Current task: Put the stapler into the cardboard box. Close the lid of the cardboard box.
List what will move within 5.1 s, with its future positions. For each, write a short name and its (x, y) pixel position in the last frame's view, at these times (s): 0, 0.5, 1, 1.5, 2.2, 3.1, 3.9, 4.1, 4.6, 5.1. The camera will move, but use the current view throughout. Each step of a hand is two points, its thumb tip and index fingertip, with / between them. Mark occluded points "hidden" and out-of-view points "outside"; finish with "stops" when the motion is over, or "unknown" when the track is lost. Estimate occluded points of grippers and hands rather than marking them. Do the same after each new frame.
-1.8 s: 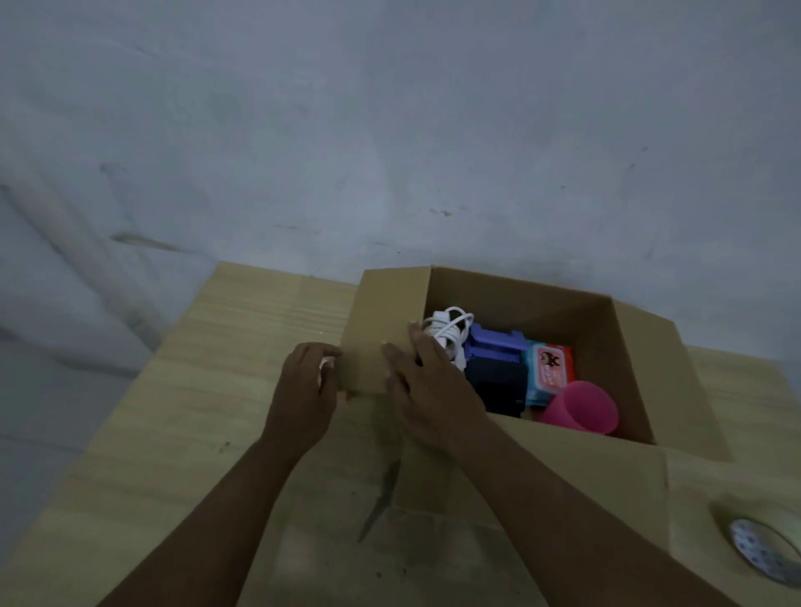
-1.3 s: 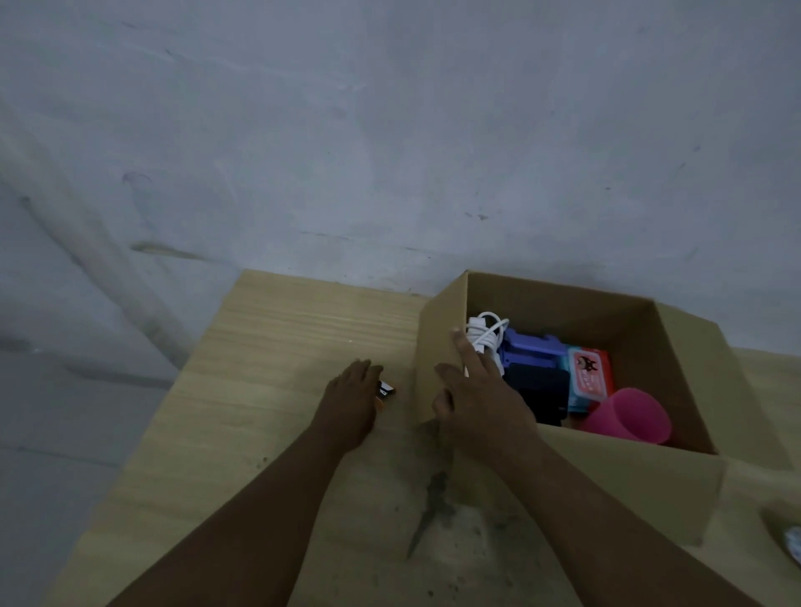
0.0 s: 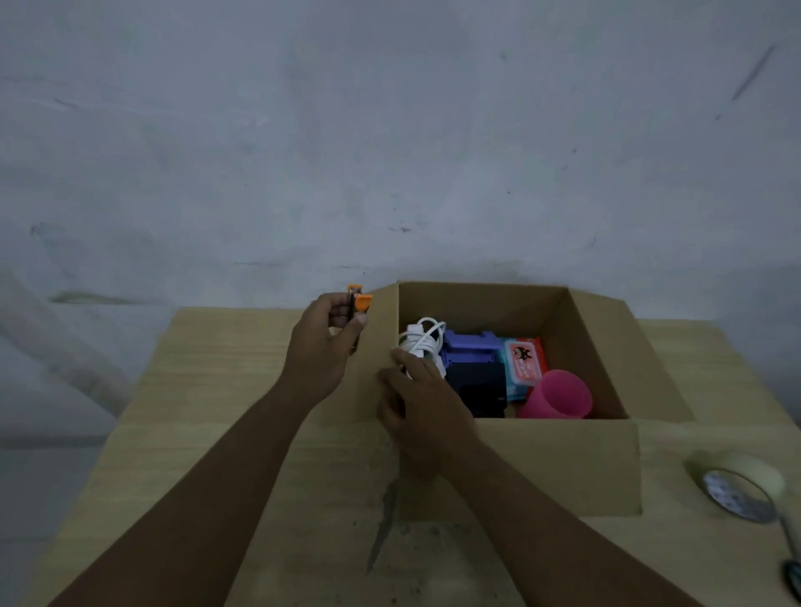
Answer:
small orange stapler: (355, 303) (484, 327) (497, 370) (470, 399) (468, 416) (478, 417) hidden hidden hidden hidden
brown cardboard box: (501, 394) (501, 394) (501, 394) (501, 394) (501, 394) (501, 394) (508, 400) (510, 402) (521, 405) (513, 439)
left hand: (361, 313)/(356, 297) (472, 334)/(467, 319) (462, 332)/(453, 337) (442, 319)/(431, 307) (440, 320)/(429, 316) (421, 311)/(419, 292) (420, 374)/(384, 399) (415, 379)/(313, 413) (413, 385)/(415, 400) (398, 419)/(379, 458)
right hand: (382, 395)/(380, 365) (473, 347)/(467, 331) (500, 387)/(506, 376) (480, 402)/(469, 397) (464, 406)/(464, 411) (500, 319)/(494, 326) (644, 376)/(653, 368) (672, 390)/(661, 391) (657, 383)/(647, 379) (660, 427)/(630, 419)

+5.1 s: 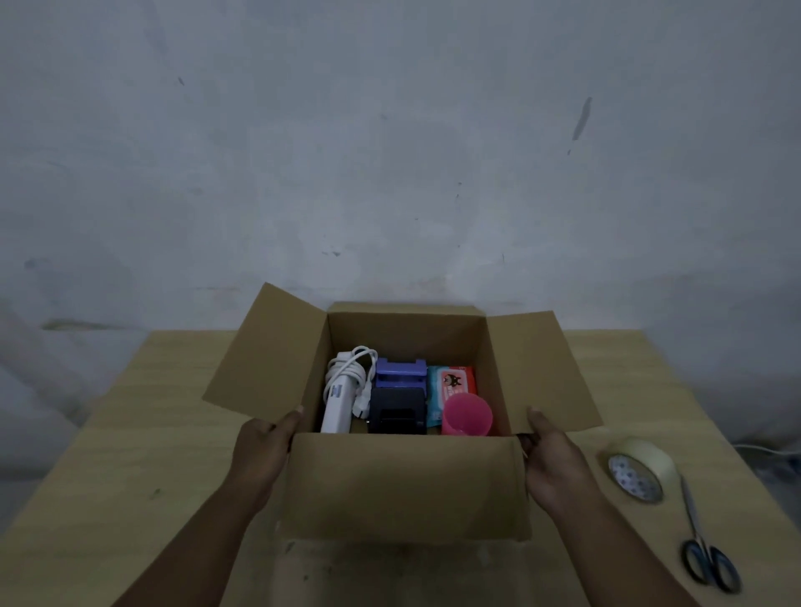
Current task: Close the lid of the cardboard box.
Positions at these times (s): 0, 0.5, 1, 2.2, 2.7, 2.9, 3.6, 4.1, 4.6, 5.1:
brown cardboard box: (405, 423) (401, 433) (400, 434) (398, 434) (397, 437) (392, 433) (394, 406) (403, 396) (402, 397) (406, 390)
left hand: (303, 406)/(281, 437) (293, 417)/(287, 437) (293, 415)/(287, 432) (327, 430)/(329, 386) (317, 450)/(331, 409) (302, 431)/(329, 407) (279, 382)/(306, 398) (318, 370)/(306, 376) (345, 355)/(316, 327) (344, 347)/(315, 334)
right hand: (527, 405)/(510, 403) (514, 417)/(510, 403) (487, 430)/(474, 392) (462, 431)/(468, 391) (427, 583)/(408, 462) (444, 538)/(394, 456) (422, 413)/(443, 404) (447, 346)/(469, 363) (451, 364)/(479, 342) (473, 309)/(485, 317)

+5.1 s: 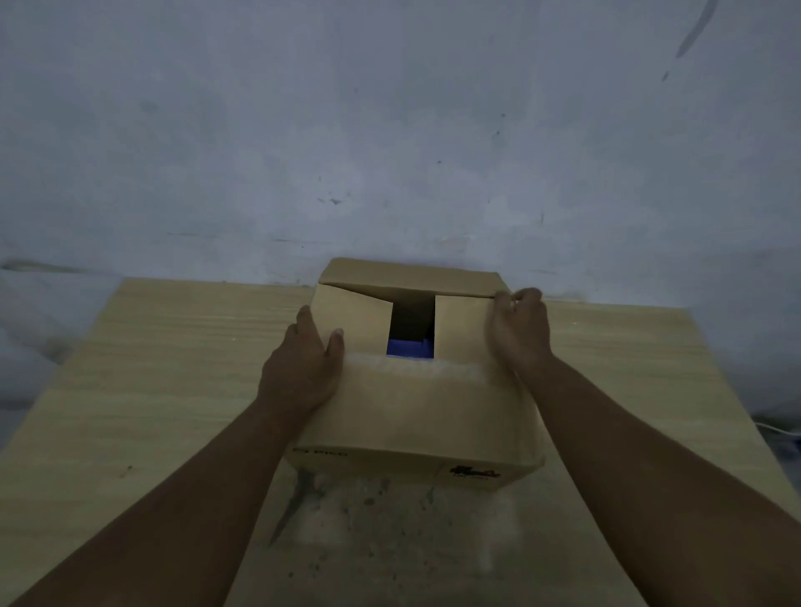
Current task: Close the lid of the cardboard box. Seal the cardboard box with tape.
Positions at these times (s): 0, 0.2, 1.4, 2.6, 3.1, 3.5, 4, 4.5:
brown cardboard box: (413, 379) (414, 380) (414, 389) (417, 401) stops
roll of clear packing tape: (671, 485) (671, 485) (671, 485) (671, 485) (671, 485) (671, 485) (662, 484) (661, 416)
left hand: (341, 326)/(307, 305) (341, 324)/(307, 293) (329, 325)/(307, 299) (345, 344)/(298, 314) (372, 369)/(329, 323) (401, 391)/(350, 332) (411, 395)/(370, 338) (415, 399)/(372, 339)
right hand: (503, 287)/(514, 296) (507, 265)/(506, 284) (510, 364)/(495, 339) (512, 363)/(530, 366) (526, 358)/(514, 375) (563, 394)/(549, 417) (658, 475)/(664, 445) (701, 419)/(663, 375)

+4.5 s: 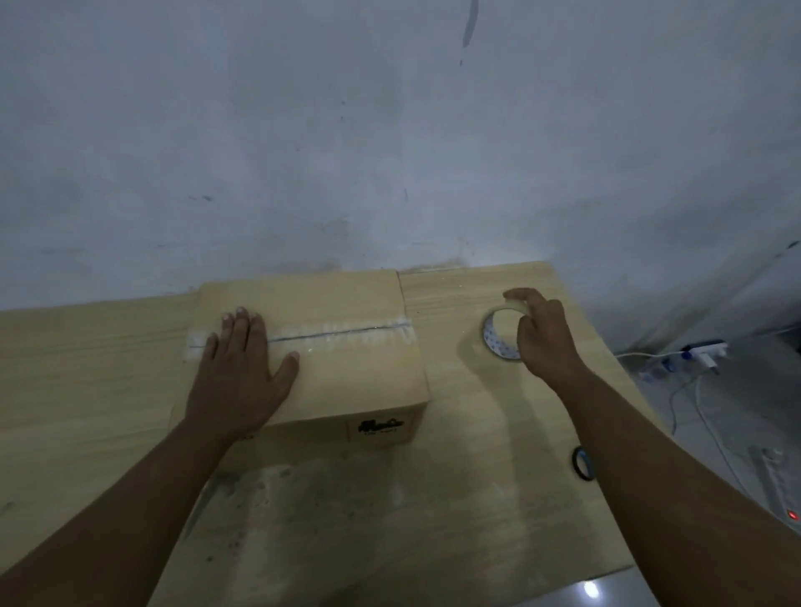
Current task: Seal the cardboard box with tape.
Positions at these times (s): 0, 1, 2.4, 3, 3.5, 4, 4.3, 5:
roll of clear packing tape: (509, 332) (236, 309) (171, 318) (178, 321) (171, 321) (154, 321) (148, 323) (162, 332)
left hand: (294, 353)/(254, 314) (188, 371)/(193, 344) (163, 327)/(157, 334) (165, 338)/(146, 345) (167, 326)/(154, 341) (162, 322)/(165, 336) (152, 329)/(156, 339) (152, 343)/(153, 351)
right hand: (533, 325)/(504, 298) (263, 299)/(247, 273) (198, 314)/(178, 276) (208, 311)/(177, 280) (188, 314)/(172, 285) (165, 314)/(151, 283) (149, 312)/(131, 296) (149, 325)/(139, 323)

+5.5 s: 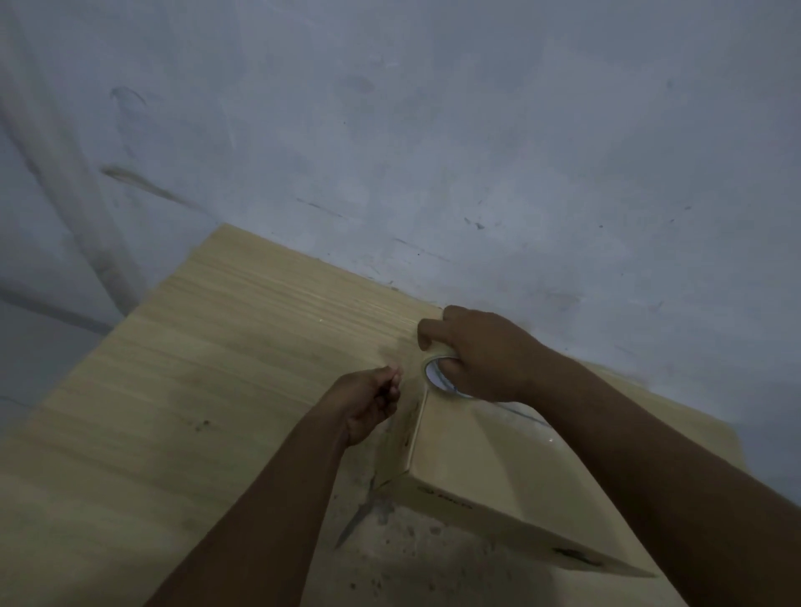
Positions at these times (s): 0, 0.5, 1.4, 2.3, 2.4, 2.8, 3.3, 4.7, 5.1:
roll of clear packing tape: (448, 368) (420, 360) (444, 373) (443, 374) (443, 375) (445, 375) (447, 378) (467, 382) (466, 383)
left hand: (397, 364)/(401, 372) (392, 376)/(399, 386) (401, 380)/(401, 405) (398, 364)/(390, 364) (419, 360)/(408, 349) (410, 374)/(393, 350) (415, 405)/(422, 382) (436, 400)/(439, 347) (438, 403)/(452, 343)
right hand: (434, 357)/(423, 345) (404, 347)/(391, 336) (424, 357)/(411, 349) (428, 359)/(415, 357) (428, 359)/(415, 356) (429, 364)/(418, 355) (438, 360)/(418, 353) (454, 371)/(432, 361) (449, 369)/(426, 360)

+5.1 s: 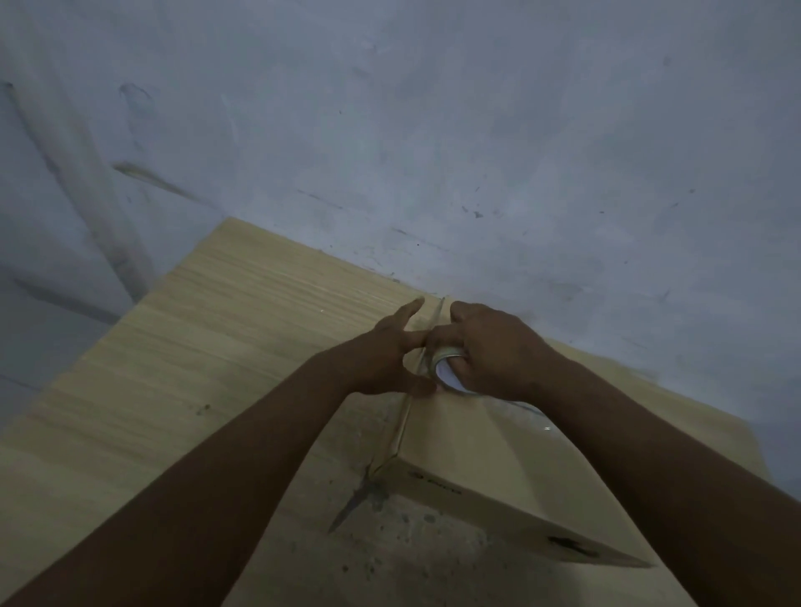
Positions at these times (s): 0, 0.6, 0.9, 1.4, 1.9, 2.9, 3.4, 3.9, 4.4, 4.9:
roll of clear packing tape: (456, 367) (463, 369) (464, 370) (466, 372) (468, 366) (473, 374) (478, 380) stops
left hand: (431, 389)/(447, 329) (429, 391)/(444, 332) (435, 370)/(440, 325) (439, 347)/(450, 340) (437, 350)/(435, 304) (454, 490)/(456, 347) (457, 491)/(465, 352) (463, 489)/(472, 347) stops
right hand: (438, 352)/(417, 344) (439, 357)/(418, 339) (438, 354)/(422, 341) (445, 360)/(426, 336) (461, 362)/(442, 354) (458, 363)/(436, 347) (457, 363)/(431, 355) (478, 368)/(449, 347) (481, 360)/(445, 348) (468, 354)/(437, 346)

